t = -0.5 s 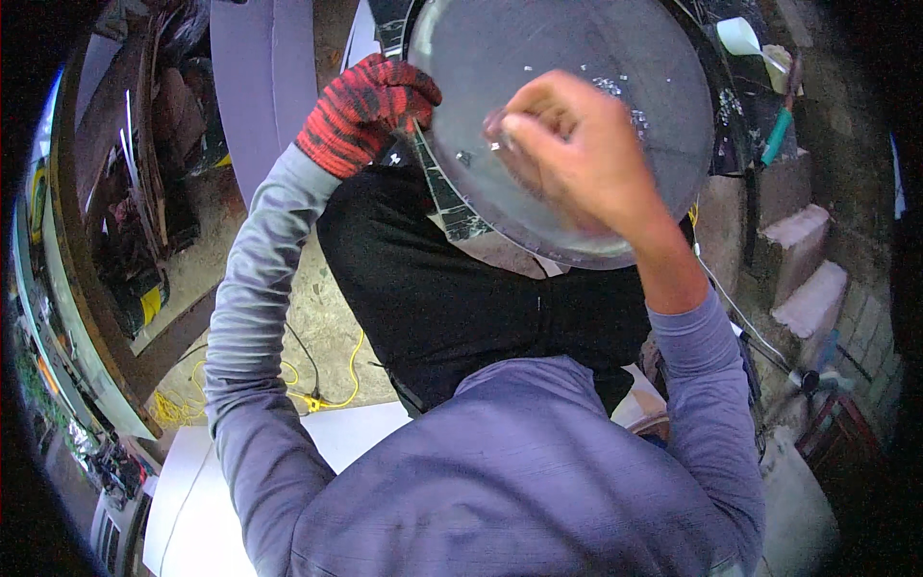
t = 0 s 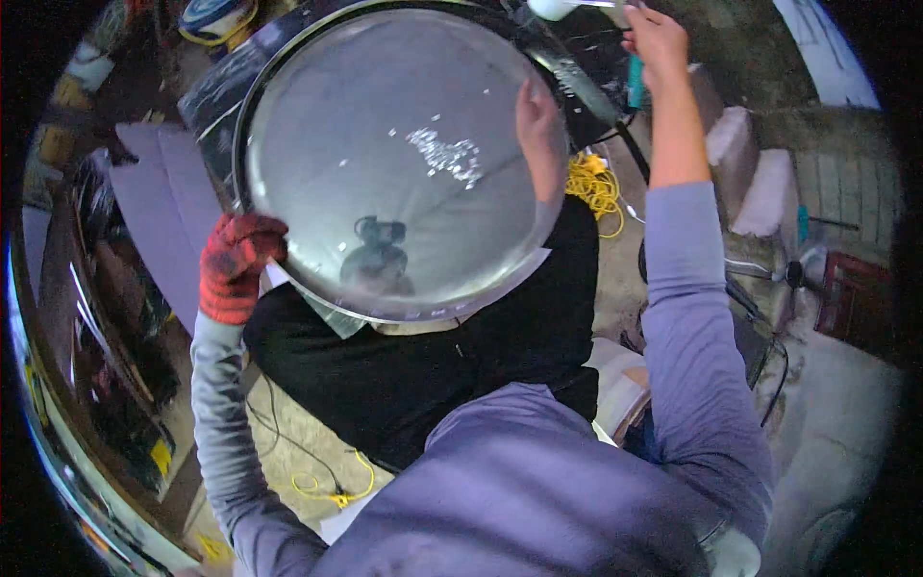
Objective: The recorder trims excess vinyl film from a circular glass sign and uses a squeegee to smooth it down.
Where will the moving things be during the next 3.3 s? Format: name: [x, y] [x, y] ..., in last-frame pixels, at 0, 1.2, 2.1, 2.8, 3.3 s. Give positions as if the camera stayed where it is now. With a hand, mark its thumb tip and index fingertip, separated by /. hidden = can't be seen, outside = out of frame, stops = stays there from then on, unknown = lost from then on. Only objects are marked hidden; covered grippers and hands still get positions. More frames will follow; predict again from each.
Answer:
thin flat metal strip: [598, 4] hidden [339, 237] [355, 210] [334, 228]
right hand: [630, 12]/[630, 12] outside [347, 221]/[348, 214] [365, 187]/[367, 180] [339, 209]/[338, 201]

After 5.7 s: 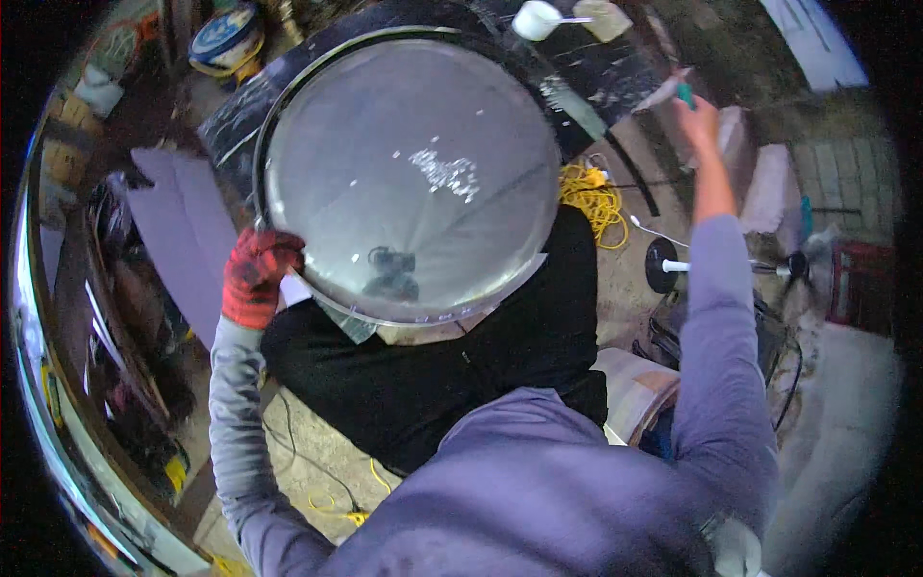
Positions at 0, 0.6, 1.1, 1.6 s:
soldering iron with green handle: [674, 75] [696, 154] [464, 265] [462, 275]
right hand: [681, 100]/[690, 101] [731, 216]/[729, 197] [544, 286]/[534, 258] [537, 297]/[529, 274]

